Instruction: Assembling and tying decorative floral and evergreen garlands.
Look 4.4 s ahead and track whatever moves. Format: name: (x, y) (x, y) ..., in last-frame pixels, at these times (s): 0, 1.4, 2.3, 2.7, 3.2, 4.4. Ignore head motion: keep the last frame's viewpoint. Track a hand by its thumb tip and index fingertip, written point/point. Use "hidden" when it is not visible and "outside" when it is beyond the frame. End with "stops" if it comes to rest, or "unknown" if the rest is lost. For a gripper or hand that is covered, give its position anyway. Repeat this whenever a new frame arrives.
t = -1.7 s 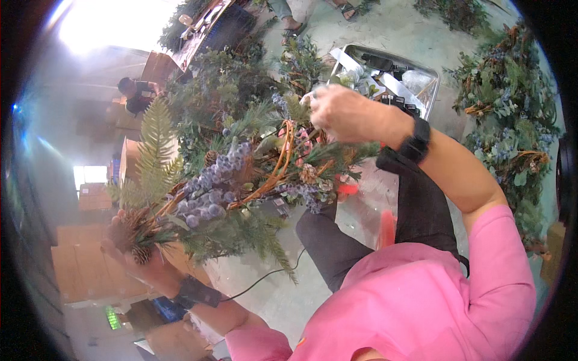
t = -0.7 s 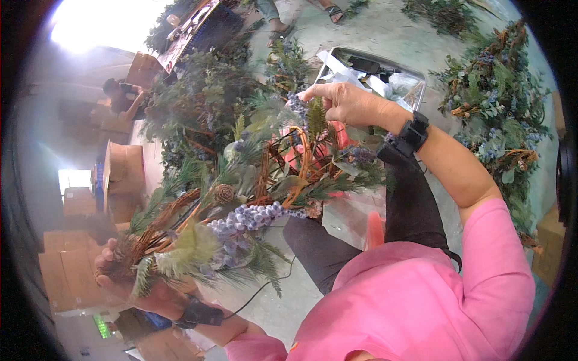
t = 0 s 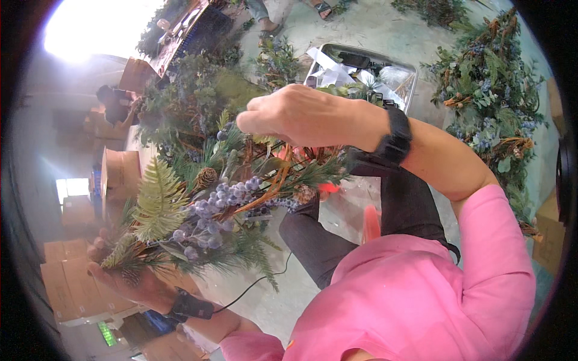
cone-shaped evergreen and blueberry garland: (230, 191) (238, 141) (252, 139) (250, 142) (245, 150) (248, 145)
left hand: (91, 267)/(96, 244) (76, 159)/(86, 147) (76, 169)/(85, 157) (80, 186)/(86, 172) (87, 195)/(90, 181) (88, 193)/(91, 178)
right hand: (270, 125)/(263, 121) (363, 117)/(359, 113) (353, 144)/(359, 134) (360, 128)/(356, 121) (348, 106)/(343, 98) (347, 80)/(340, 78)

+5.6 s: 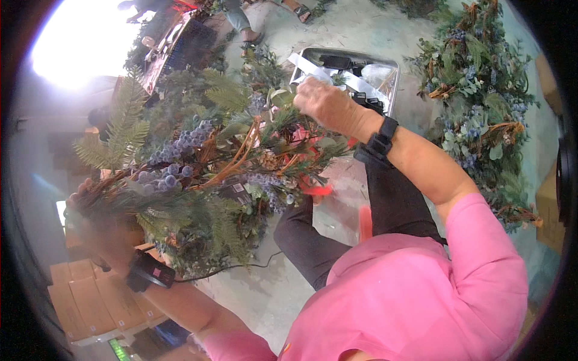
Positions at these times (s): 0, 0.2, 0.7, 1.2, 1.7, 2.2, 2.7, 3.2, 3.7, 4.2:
cone-shaped evergreen and blueberry garland: (221, 155) (221, 157) (217, 161) (210, 168) (202, 176) (211, 207) (209, 209) (214, 206) (214, 194) (163, 190)
left hand: (80, 201)/(85, 188) (78, 198)/(87, 187) (77, 205)/(86, 193) (80, 218)/(86, 205) (81, 224)/(88, 212) (109, 290)/(113, 278) (109, 281)/(111, 267) (111, 281)/(113, 269) (94, 236)/(96, 233) (19, 204)/(22, 185)
right hand: (308, 115)/(305, 111) (332, 98)/(333, 92) (311, 141)/(311, 147) (296, 178)/(306, 182) (241, 182)/(241, 179) (233, 163)/(218, 157) (246, 188)/(243, 183) (248, 182)/(255, 175) (263, 168)/(264, 152) (309, 106)/(307, 106)

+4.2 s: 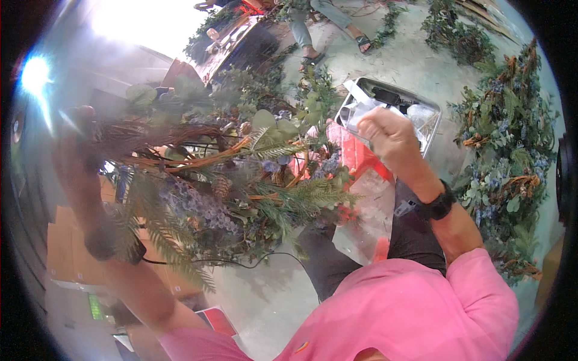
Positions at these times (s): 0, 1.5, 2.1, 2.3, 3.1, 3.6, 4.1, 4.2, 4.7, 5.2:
cone-shaped evergreen and blueberry garland: (226, 162) (242, 166) (258, 173) (252, 182) (249, 194) (252, 193) (249, 191) (252, 189) (248, 191) (250, 187)
left hand: (76, 123)/(85, 109) (146, 144)/(141, 126) (126, 181)/(125, 168) (128, 191)/(128, 181) (123, 215)/(128, 204) (125, 221)/(129, 209) (124, 212)/(130, 203) (125, 208)/(130, 200) (128, 217)/(134, 208) (125, 212)/(135, 203)
right hand: (363, 127)/(362, 127) (314, 146)/(315, 136) (343, 124)/(339, 124) (370, 144)/(368, 148) (324, 168)/(323, 169) (332, 158)/(326, 157) (327, 167)/(323, 166) (326, 171)/(324, 168) (328, 176)/(331, 177) (314, 166)/(314, 164)

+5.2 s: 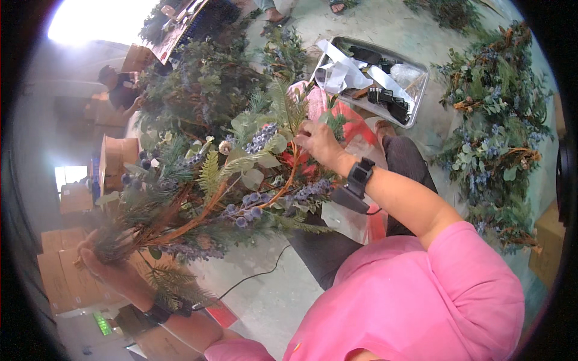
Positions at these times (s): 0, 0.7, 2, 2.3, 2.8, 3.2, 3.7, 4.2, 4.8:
cone-shaped evergreen and blueberry garland: (221, 180) (217, 167) (226, 165) (224, 162) (229, 138) (223, 131) (225, 129) (210, 142) (234, 125)
left hand: (83, 250)/(92, 233) (97, 222)/(79, 216) (94, 218)/(92, 213) (89, 211)/(93, 206) (73, 168)/(82, 166) (65, 154)/(74, 155) (65, 144)/(74, 148) (73, 156)/(75, 150) (70, 150)/(75, 141)
right hand: (296, 139)/(296, 136) (279, 111)/(283, 107) (348, 131)/(344, 130) (360, 159)/(352, 157) (352, 158)/(354, 159) (343, 148)/(343, 149) (322, 145)/(322, 143) (314, 136)/(314, 136) (316, 127)/(317, 126)

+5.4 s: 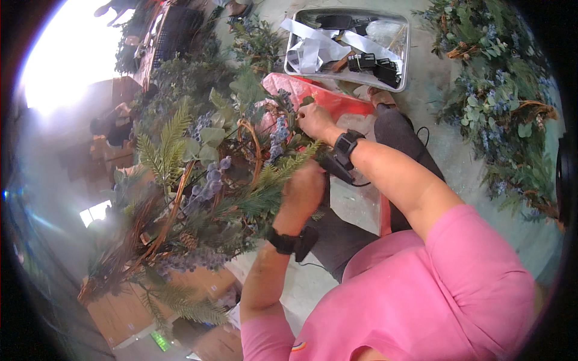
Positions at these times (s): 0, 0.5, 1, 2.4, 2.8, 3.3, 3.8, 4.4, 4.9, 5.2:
cone-shaped evergreen and blueberry garland: (206, 185) (205, 154) (196, 136) (204, 147) (205, 147) (208, 148) stops
left hand: (324, 180)/(327, 165) (311, 156)/(303, 148) (290, 141)/(277, 155) (295, 144)/(284, 158) (298, 144)/(285, 155) (301, 146)/(284, 149) stops
right hand: (299, 117)/(301, 117) (312, 126)/(314, 124) (317, 130)/(314, 127) (311, 132)/(308, 130) stops

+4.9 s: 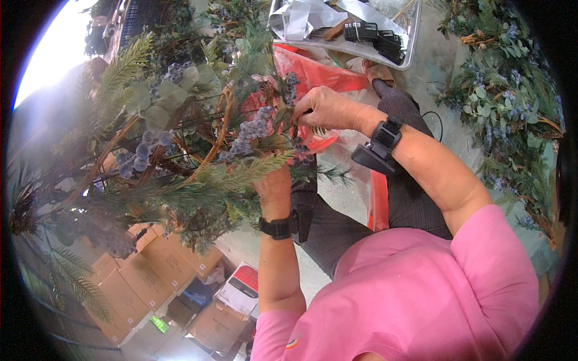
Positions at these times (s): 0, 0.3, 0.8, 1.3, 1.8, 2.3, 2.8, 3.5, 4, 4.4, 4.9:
cone-shaped evergreen and blueberry garland: (176, 149) (177, 148) (176, 147) (176, 148) (178, 146) (180, 147) (173, 145) (146, 193) (131, 265) (173, 319) (134, 228)
left hand: (287, 140)/(268, 143) (288, 139)/(270, 140) (289, 139)/(272, 141) (288, 141)/(274, 144) (286, 145)/(274, 143) (284, 149)/(280, 139) (285, 159)/(280, 152) (305, 152)/(300, 141) (212, 355)/(205, 337) (93, 347)/(86, 327) unknown

